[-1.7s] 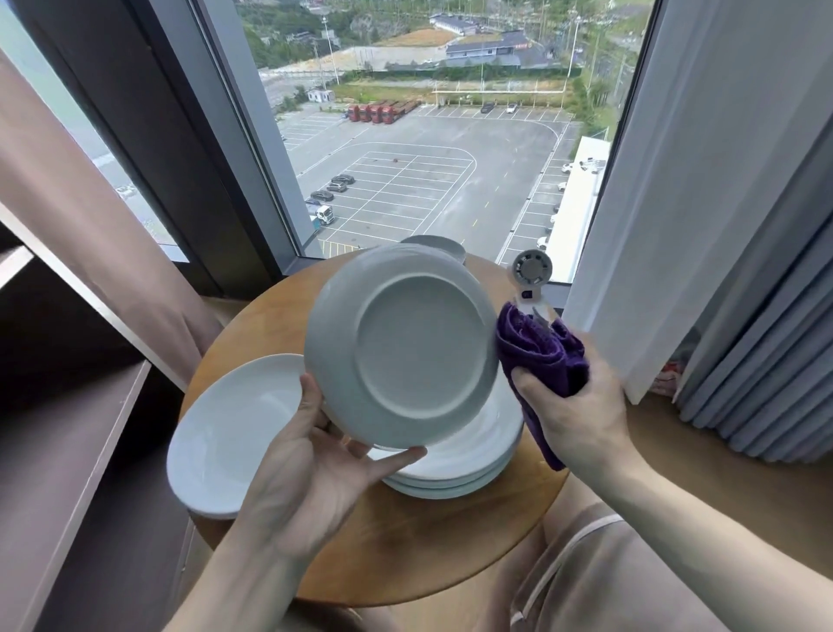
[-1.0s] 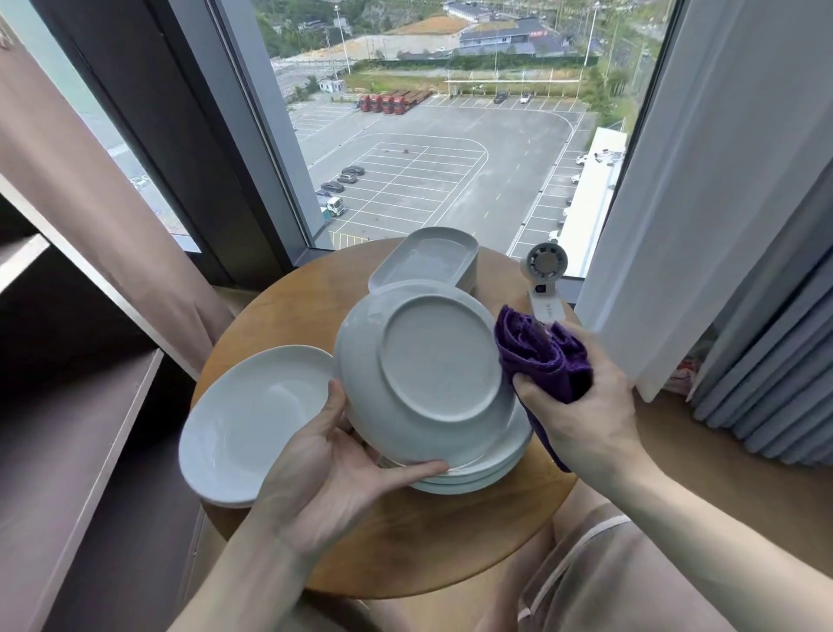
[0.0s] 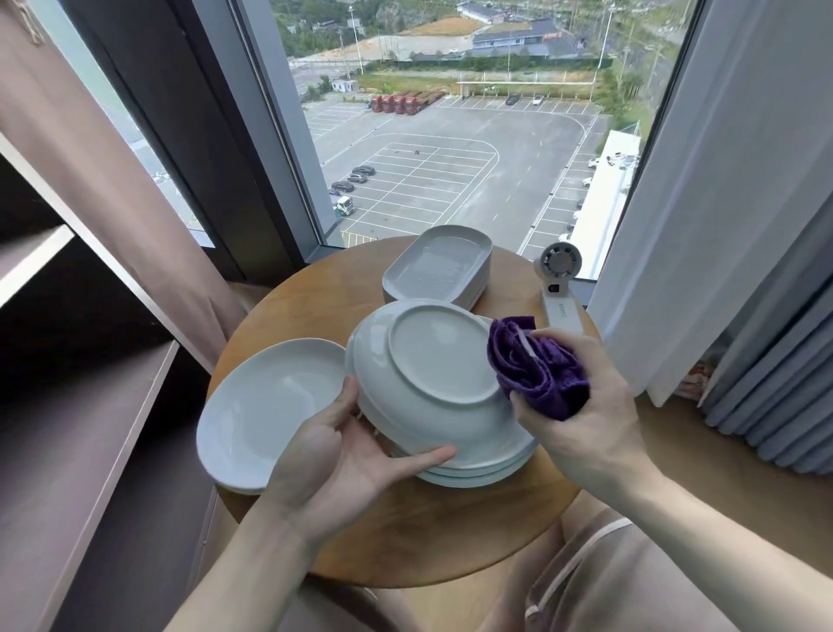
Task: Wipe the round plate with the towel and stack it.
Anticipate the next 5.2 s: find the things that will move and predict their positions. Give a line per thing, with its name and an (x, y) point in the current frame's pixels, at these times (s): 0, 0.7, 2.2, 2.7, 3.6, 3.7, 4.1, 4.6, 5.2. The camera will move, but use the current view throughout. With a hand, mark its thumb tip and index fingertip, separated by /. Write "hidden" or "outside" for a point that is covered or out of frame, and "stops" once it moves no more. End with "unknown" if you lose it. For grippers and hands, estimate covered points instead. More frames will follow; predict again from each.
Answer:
round white plate: (439, 382) (426, 376) (433, 386) (430, 389) (429, 386) (429, 386) (417, 371) (432, 385) (435, 384)
purple towel: (536, 369) (466, 427) (502, 315) (486, 379) (443, 324) (459, 339) (411, 383) (327, 319) (497, 311)
left hand: (366, 378)/(404, 360) (360, 381)/(394, 367) (392, 412)/(400, 393) (396, 414)/(403, 396) (398, 413)/(404, 400) (398, 414)/(404, 398) (399, 406)/(405, 395) (401, 414)/(401, 399) (396, 414)/(401, 397)
right hand: (511, 398)/(532, 335) (447, 472)/(452, 399) (472, 325)/(486, 300) (464, 410)/(483, 368) (434, 347)/(451, 319) (447, 367)/(463, 330) (396, 418)/(412, 378) (320, 343)/(334, 304) (468, 304)/(480, 291)

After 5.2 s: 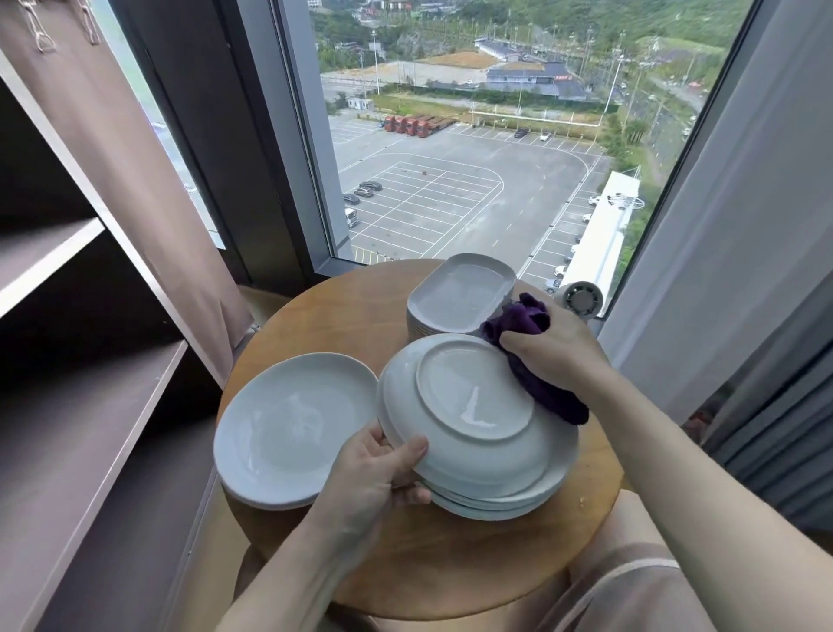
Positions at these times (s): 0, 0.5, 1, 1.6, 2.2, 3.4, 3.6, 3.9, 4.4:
round white plate: (466, 413) (461, 417) (457, 406) (459, 431) (466, 427) (451, 410) (410, 373) (371, 318) (324, 365)
purple towel: (528, 345) (522, 427) (408, 428) (413, 345) (522, 358) (562, 451) stops
left hand: (429, 441)/(429, 423) (426, 430)/(435, 418) (355, 384)/(420, 386) (441, 438)/(437, 427) (441, 436)/(443, 426) (406, 425)/(407, 405) (381, 405)/(374, 377) (355, 391)/(356, 340) (297, 438)/(300, 424)
right hand: (502, 337)/(511, 324) (490, 450)/(536, 386) (388, 477)/(406, 393) (395, 337)/(417, 312) (504, 352)/(524, 328) (552, 480)/(559, 406) (555, 480)/(558, 404) (553, 482)/(556, 405) (543, 478)/(556, 407)

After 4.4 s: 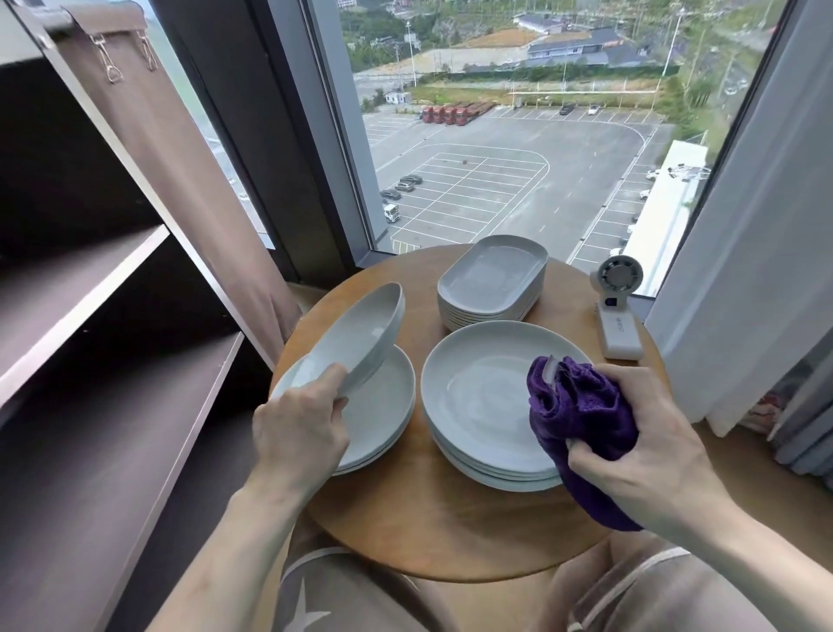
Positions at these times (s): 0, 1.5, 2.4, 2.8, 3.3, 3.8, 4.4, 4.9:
round white plate: (351, 343) (338, 397) stops
purple towel: (581, 421) (577, 422) (456, 407) (465, 340) (544, 368) (463, 413) (457, 339) (518, 338)
left hand: (332, 411)/(334, 397) (312, 457)/(353, 399) (469, 459)/(413, 357) (464, 453)/(430, 373) (467, 454)/(432, 377) (468, 464)/(420, 366) (471, 461)/(428, 376) (469, 458)/(427, 376)
right hand: (566, 449)/(578, 378) (568, 453)/(574, 378) (439, 418)/(447, 392) (451, 359)/(473, 336) (530, 390)/(546, 360) (452, 424)/(461, 406) (442, 358)/(466, 335) (508, 358)/(528, 330)

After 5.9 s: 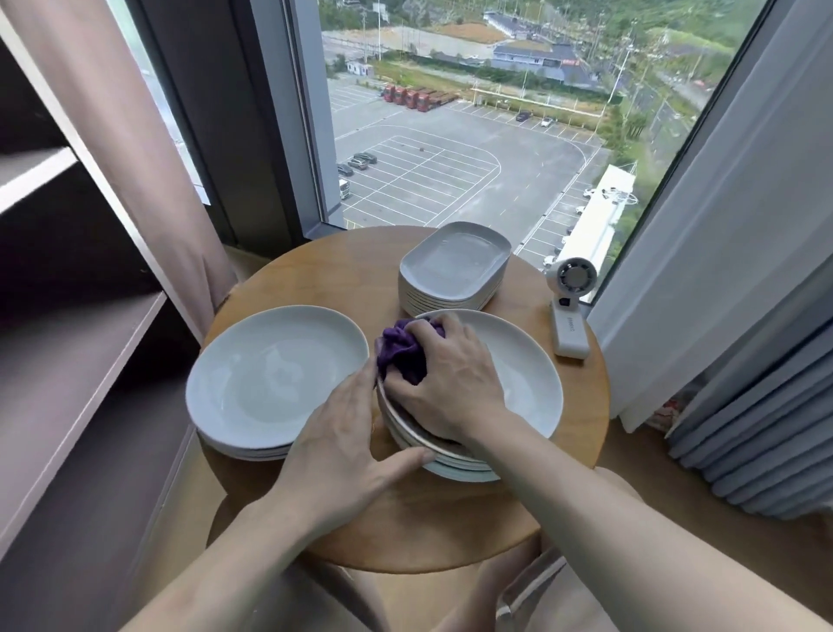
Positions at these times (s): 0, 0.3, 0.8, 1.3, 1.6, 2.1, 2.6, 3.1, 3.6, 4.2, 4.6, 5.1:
round white plate: (474, 383) (474, 383) (474, 383) (474, 383) (474, 383) (474, 383) (474, 383) (476, 382) (479, 379) (470, 376) (461, 369) (466, 354)
purple towel: (404, 351) (424, 329) (469, 372) (414, 379) (429, 343) (477, 393) (475, 421) (498, 436) (502, 436) (522, 423) (541, 413) (613, 376)
left hand: (434, 449)/(377, 342) (429, 449)/(372, 349) (430, 449)/(373, 346) (431, 448)/(376, 345) (429, 449)/(373, 347) (426, 444)/(377, 349) (434, 451)/(412, 407) (435, 454)/(411, 423) (439, 456)/(414, 421) (435, 442)/(409, 414) (425, 421)/(398, 395) (407, 399)/(385, 402)
right hand: (385, 368)/(404, 340) (410, 348)/(440, 329) (450, 388)/(477, 362) (399, 403)/(404, 367) (414, 362)/(430, 334) (453, 420)/(475, 382) (448, 454)/(466, 400) (470, 475)/(489, 407) (478, 478)/(495, 411) (493, 455)/(518, 394) (506, 445)/(541, 385) (596, 377)/(625, 340)

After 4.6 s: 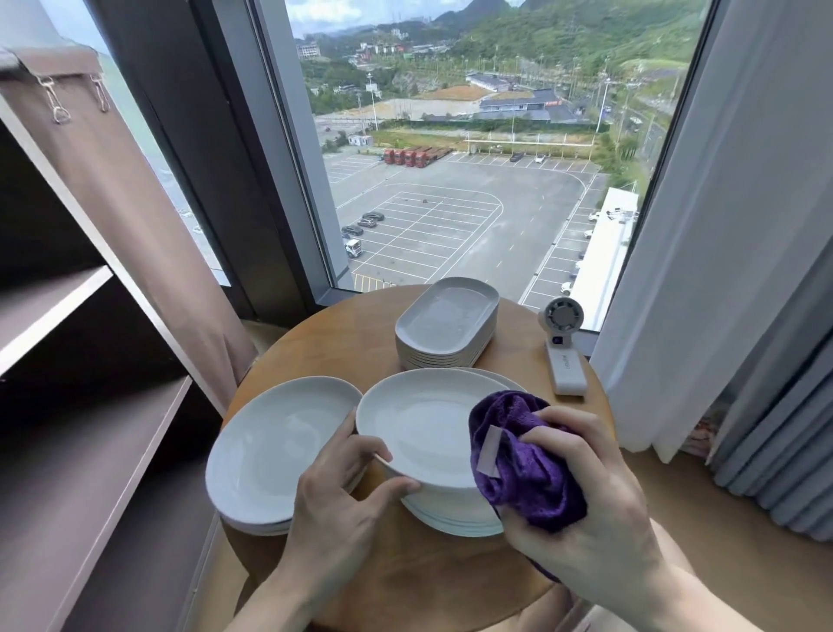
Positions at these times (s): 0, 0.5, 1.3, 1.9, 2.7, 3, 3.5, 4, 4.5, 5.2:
round white plate: (444, 427) (445, 413) (445, 398) (438, 413) (435, 423) (436, 424) (434, 431) (428, 414) (425, 414) (427, 430)
purple towel: (523, 463) (582, 420) (574, 423) (562, 432) (547, 442) (547, 443) (541, 448) (414, 473) (342, 397) (479, 367)
left hand: (417, 481)/(393, 457) (398, 461)/(380, 466) (388, 443)/(445, 448) (383, 433)/(433, 438) (387, 434)/(436, 433) (387, 430)/(440, 446) (384, 461)/(404, 444) (358, 437)/(397, 449) (311, 417)/(390, 447) (390, 467)/(388, 459)
right hand: (494, 497)/(519, 435) (564, 424)/(592, 384) (546, 420)/(571, 390) (539, 432)/(557, 394) (520, 449)/(548, 404) (514, 452)/(544, 411) (510, 457)/(539, 413) (389, 516)/(400, 449) (319, 410)/(338, 370) (448, 352)/(466, 333)

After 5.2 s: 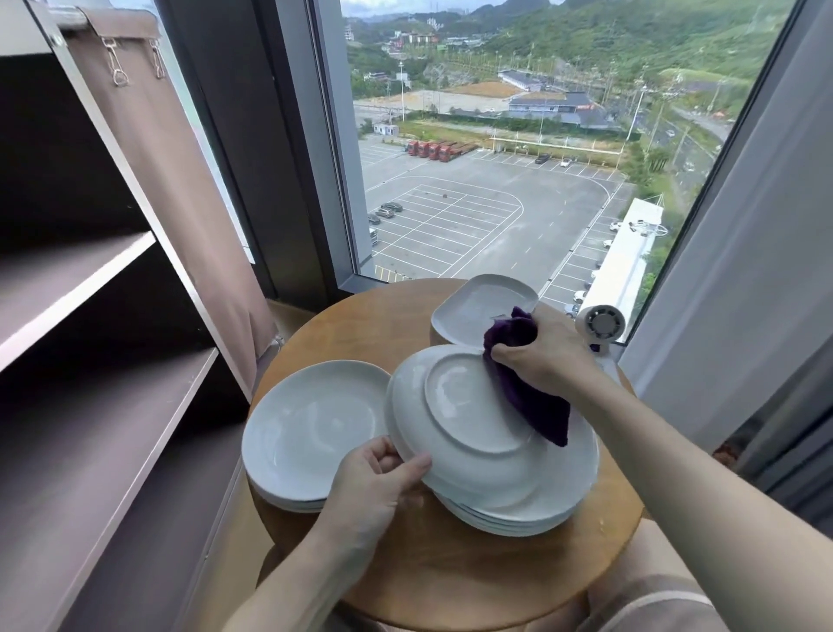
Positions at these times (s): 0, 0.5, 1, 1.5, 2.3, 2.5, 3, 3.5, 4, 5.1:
purple towel: (521, 367) (548, 436) (444, 479) (417, 348) (478, 412) (442, 387) (473, 349) (526, 376) (541, 431) (404, 367)
left hand: (429, 458)/(427, 450) (426, 456)/(425, 451) (426, 462)/(432, 464) (432, 453)/(425, 454) (432, 454)/(429, 451) (437, 450)/(432, 447) (432, 454)/(423, 457) (430, 455)/(422, 455) (428, 458)/(424, 456) (429, 457)/(421, 469)
right hand: (491, 349)/(509, 332) (527, 411)/(557, 403) (407, 477)/(438, 436) (393, 325)/(403, 300) (453, 420)/(477, 401) (419, 392)/(436, 372) (448, 323)/(462, 324) (503, 352)/(516, 337) (513, 410)/(554, 396) (397, 338)/(406, 320)

